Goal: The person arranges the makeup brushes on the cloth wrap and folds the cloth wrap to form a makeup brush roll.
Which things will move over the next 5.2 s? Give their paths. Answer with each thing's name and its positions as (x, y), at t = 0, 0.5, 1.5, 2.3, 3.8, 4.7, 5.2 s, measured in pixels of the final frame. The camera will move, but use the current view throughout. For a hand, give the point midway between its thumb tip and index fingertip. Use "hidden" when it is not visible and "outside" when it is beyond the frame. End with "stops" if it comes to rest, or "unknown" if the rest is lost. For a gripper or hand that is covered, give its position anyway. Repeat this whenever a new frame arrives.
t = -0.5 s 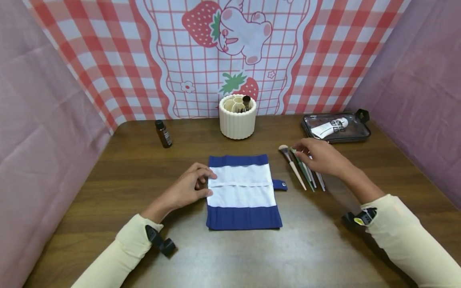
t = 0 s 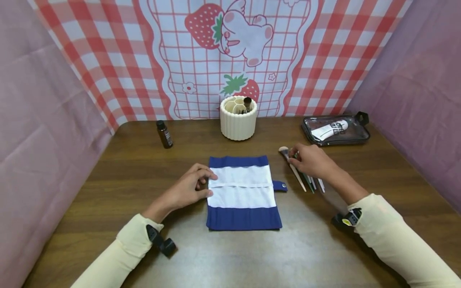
angled makeup brush with beige handle: (294, 168) (292, 168) (285, 152) (264, 143) (222, 155) (220, 181) (219, 187)
right hand: (289, 157) (287, 163) (281, 142) (261, 128) (222, 139) (218, 167) (219, 169)

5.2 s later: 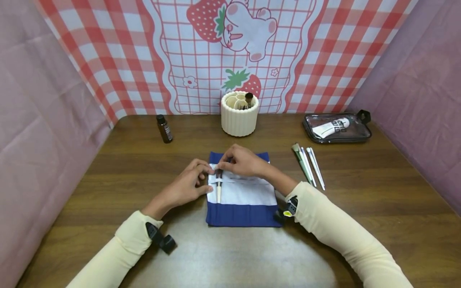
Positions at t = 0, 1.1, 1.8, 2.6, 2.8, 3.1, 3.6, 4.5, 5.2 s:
green makeup brush: (303, 165) (303, 165) (301, 167) (290, 166) (288, 163) (288, 159) (275, 152) (247, 148) (235, 151)
right hand: (219, 166) (296, 150) (294, 154) (286, 154) (282, 149) (281, 143) (273, 134) (250, 129) (238, 135)

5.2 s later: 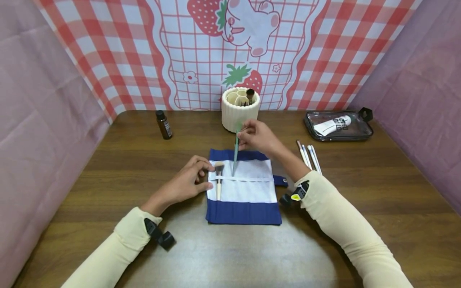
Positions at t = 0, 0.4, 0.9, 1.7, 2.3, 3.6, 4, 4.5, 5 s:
green makeup brush: (236, 149) (236, 154) (236, 156) (235, 170) (233, 177) (233, 181) stops
right hand: (239, 132) (238, 136) (238, 138) (235, 149) (234, 159) (266, 142) (299, 144) stops

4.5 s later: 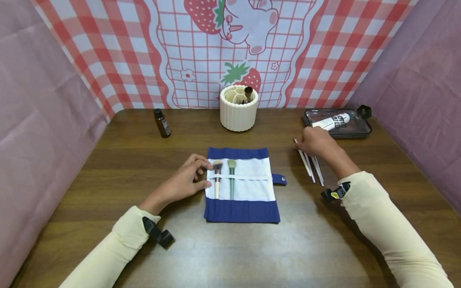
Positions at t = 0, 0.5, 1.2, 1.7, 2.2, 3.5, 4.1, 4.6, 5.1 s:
slim cream brush with brown tip: (303, 158) (300, 154) (283, 139) (274, 141) (257, 143) (242, 167) (242, 179) stops
right hand: (300, 148) (298, 146) (280, 124) (269, 126) (257, 124) (240, 147) (241, 159) (244, 155) (289, 138)

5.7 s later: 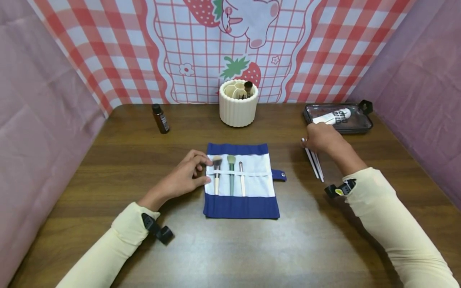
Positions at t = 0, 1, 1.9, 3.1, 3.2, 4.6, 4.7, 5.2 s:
slim white makeup brush: (310, 158) (297, 149) (264, 140) (251, 158) (252, 161) (252, 179) stops
right hand: (307, 143) (292, 138) (262, 126) (250, 141) (250, 144) (251, 157) (254, 153) (296, 132)

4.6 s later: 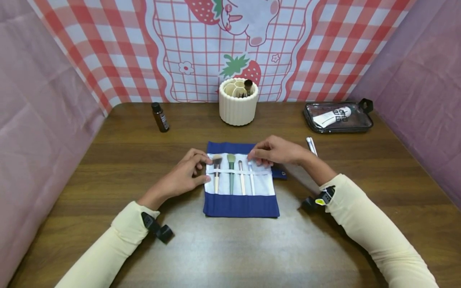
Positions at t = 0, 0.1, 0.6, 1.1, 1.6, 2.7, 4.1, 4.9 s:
slim white makeup brush: (312, 148) (312, 148) (312, 148) (317, 159) (315, 159) (287, 139) (262, 148) (258, 160)
right hand: (251, 156) (254, 152) (296, 131) (312, 141) (308, 148) (283, 123) (262, 130) (256, 142)

